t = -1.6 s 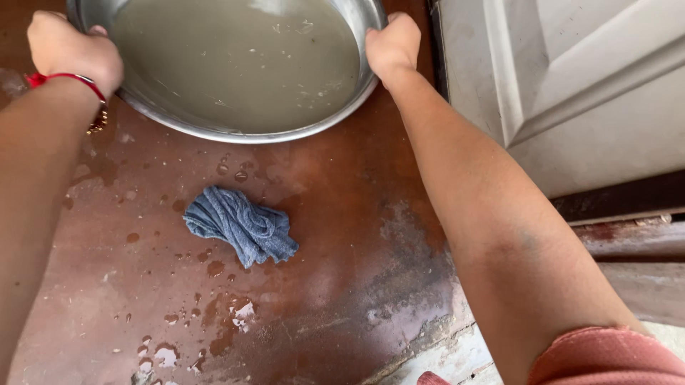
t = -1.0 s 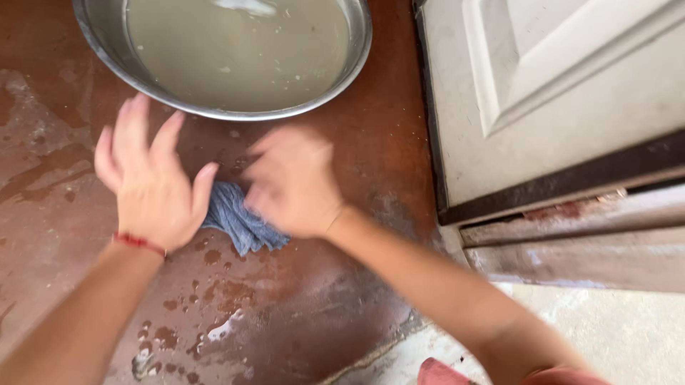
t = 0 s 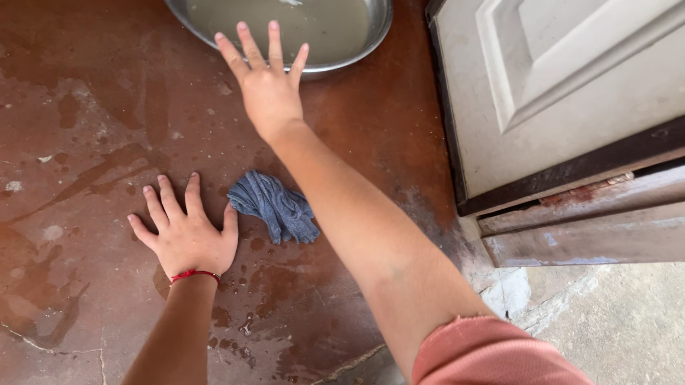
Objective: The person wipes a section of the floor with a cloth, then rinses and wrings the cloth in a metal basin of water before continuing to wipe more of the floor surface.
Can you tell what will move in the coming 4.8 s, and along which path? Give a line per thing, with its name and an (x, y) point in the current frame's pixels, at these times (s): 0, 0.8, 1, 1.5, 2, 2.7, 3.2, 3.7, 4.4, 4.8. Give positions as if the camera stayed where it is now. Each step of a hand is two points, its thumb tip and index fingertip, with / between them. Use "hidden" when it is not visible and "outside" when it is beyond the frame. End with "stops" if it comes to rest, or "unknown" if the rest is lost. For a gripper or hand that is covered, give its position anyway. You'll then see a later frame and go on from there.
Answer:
round metal basin: (280, 15) outside outside outside outside outside outside outside stops
blue cloth: (273, 206) (257, 206) (321, 142) (222, 160) (285, 85) (271, 61) (265, 51) (148, 51) (233, 32) (80, 107)
left hand: (229, 207)/(191, 174) (212, 203)/(190, 172) (210, 202)/(194, 171) (205, 201)/(193, 174) (127, 199)/(111, 173) (125, 200)/(113, 171) (126, 201)/(111, 168) (121, 199)/(95, 164) (61, 181)/(24, 162) (59, 177)/(23, 153)
right hand: (264, 83)/(220, 33) (249, 218)/(228, 188) (310, 143)/(310, 107) (227, 168)/(207, 140) (275, 97)/(277, 80) (271, 85)/(244, 26) (265, 67)/(261, 9) (155, 73)/(139, 58) (224, 51)/(217, 20) (109, 123)/(59, 107)

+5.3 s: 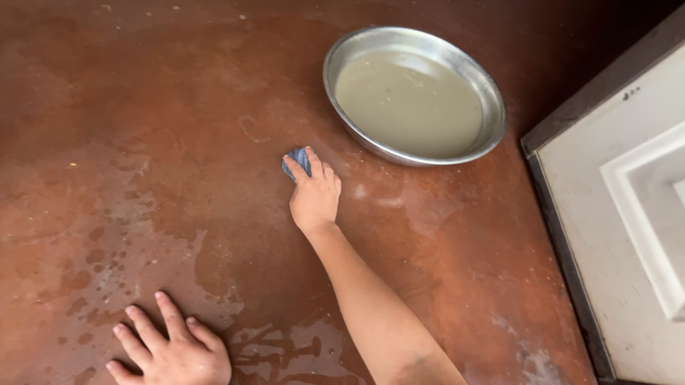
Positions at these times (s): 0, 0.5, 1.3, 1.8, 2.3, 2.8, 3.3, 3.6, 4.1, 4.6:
blue cloth: (301, 166) (198, 215) (185, 229) (211, 145) (237, 121) (220, 143) (219, 141) (212, 133) (195, 110) (205, 134)
left hand: (189, 324)/(161, 304) (189, 319)/(157, 298) (189, 316)/(162, 298) (190, 314)/(163, 292) (179, 290)/(146, 261) (145, 224)/(111, 201) (152, 219)/(117, 194) (153, 212)/(117, 187) (153, 192)/(116, 168) (151, 190)/(113, 167)
right hand: (302, 186)/(286, 160) (226, 238)/(184, 229) (210, 235)/(162, 233) (231, 166)/(196, 148) (244, 145)/(217, 126) (237, 163)/(206, 147) (234, 161)/(202, 143) (228, 153)/(196, 135) (210, 131)/(180, 113) (216, 145)/(190, 142)

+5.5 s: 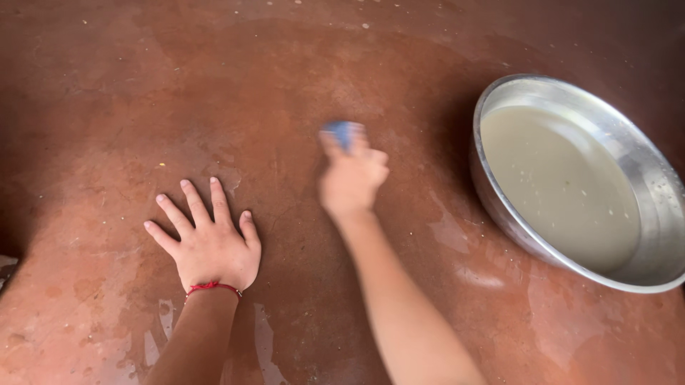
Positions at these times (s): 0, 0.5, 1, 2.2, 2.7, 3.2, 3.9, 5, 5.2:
blue cloth: (341, 138) (368, 119) (206, 137) (327, 184) (257, 149) (176, 126) (180, 134) (225, 285) (225, 287)
left hand: (244, 216)/(210, 180) (241, 214)/(199, 179) (244, 216)/(186, 184) (239, 213)/(183, 185) (190, 247)/(153, 206) (139, 262)/(77, 230) (150, 262)/(68, 232) (205, 348)/(157, 308) (207, 345)/(161, 304)
right hand: (342, 167)/(325, 141) (359, 140)/(344, 111) (232, 158)/(198, 141) (338, 211)/(314, 180) (260, 174)/(237, 132) (198, 148)/(163, 114) (202, 150)/(167, 128) (254, 304)/(211, 283) (252, 304)/(210, 284)

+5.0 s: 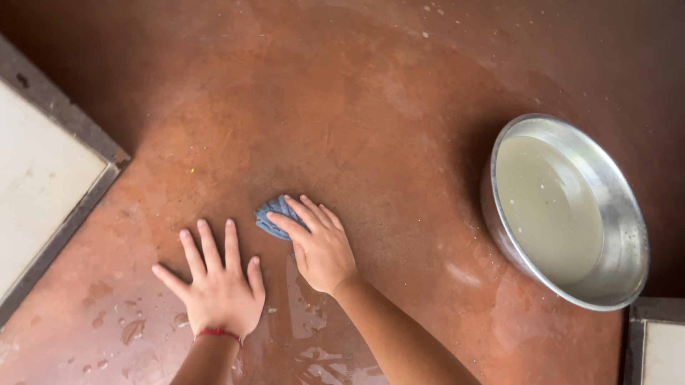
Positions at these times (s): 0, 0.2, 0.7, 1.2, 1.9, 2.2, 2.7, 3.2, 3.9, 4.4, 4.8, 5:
blue cloth: (281, 217) (281, 219) (271, 165) (124, 204) (292, 237) (270, 296) (319, 280) (217, 269) (234, 246) (206, 327) (337, 328) (192, 332)
left hand: (254, 259)/(227, 220) (253, 258)/(227, 219) (252, 259)/(225, 221) (253, 258)/(228, 219) (255, 257)/(229, 218) (246, 300)/(221, 247) (184, 357)/(132, 315) (183, 359)/(131, 315) (174, 365)/(114, 325) outside/(103, 355) outside outside
right hand: (297, 237)/(273, 213) (296, 237)/(272, 213) (269, 188)/(263, 153) (177, 228)/(111, 213) (292, 270)/(277, 241) (268, 331)/(249, 301) (314, 307)/(305, 270) (239, 288)/(226, 250) (256, 266)/(231, 233) (226, 345)/(200, 312) (331, 357)/(336, 310) (204, 359)/(189, 319)

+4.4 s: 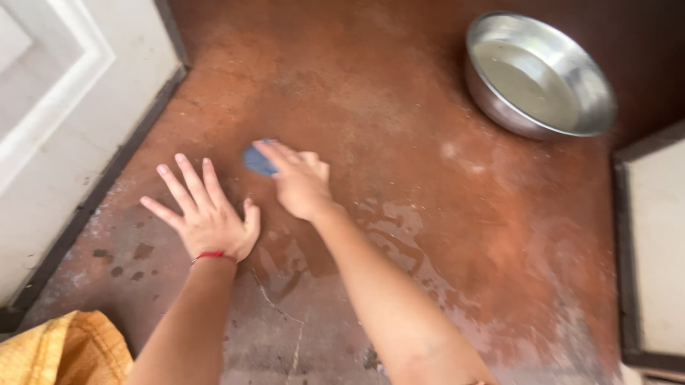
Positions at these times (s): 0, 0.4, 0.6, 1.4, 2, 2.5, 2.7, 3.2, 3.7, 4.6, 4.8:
blue cloth: (263, 158) (363, 164) (254, 158) (355, 209) (291, 267) (358, 260) (389, 320) (447, 282) (362, 241) (214, 246) (274, 284)
left hand: (246, 203)/(196, 163) (170, 239)/(118, 219) (165, 235)/(114, 215) (161, 237)/(100, 213) (294, 245)/(259, 216) (327, 268)/(306, 241) (387, 301)/(371, 203) (296, 284)/(278, 280) (307, 247)/(285, 205) (201, 306)/(118, 287) (271, 346)/(200, 310)
right hand: (280, 176)/(258, 144) (362, 191)/(360, 148) (265, 182)/(250, 147) (362, 232)/(350, 196) (317, 254)/(308, 248) (422, 201)/(399, 200) (403, 256)/(386, 214) outside (406, 236)/(427, 217) (225, 288)/(240, 221) (279, 337)/(286, 269)

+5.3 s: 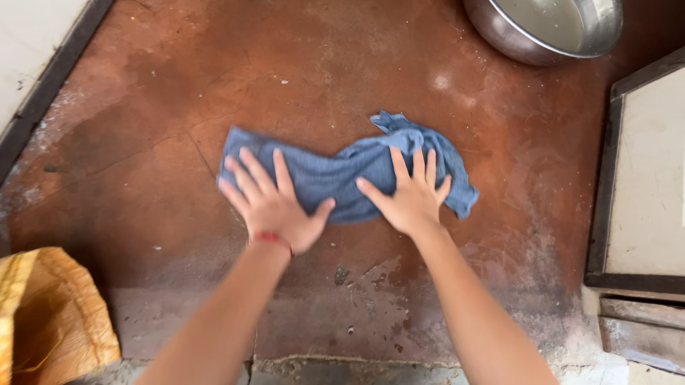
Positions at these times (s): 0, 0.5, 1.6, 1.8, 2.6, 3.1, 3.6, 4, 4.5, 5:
blue cloth: (348, 176) (342, 203) (477, 114) (522, 127) (535, 223) (511, 303) (396, 296) (260, 268) (228, 266) (472, 300)
left hand: (329, 201)/(270, 153) (333, 259)/(274, 204) (478, 130)/(454, 93) (525, 149)/(517, 111) (540, 263)/(541, 214) (499, 350)/(503, 284) (395, 351)/(380, 266) (246, 305)/(181, 236) (232, 300)/(153, 266) (465, 325)/(446, 268)
right hand: (358, 187)/(395, 149) (353, 237)/(376, 178) (473, 91)/(498, 68) (522, 104)/(550, 89) (550, 208)/(578, 194) (518, 289)/(561, 285) (407, 272)/(459, 260) (262, 246)/(308, 201) (234, 296)/(212, 261) (475, 304)/(495, 269)

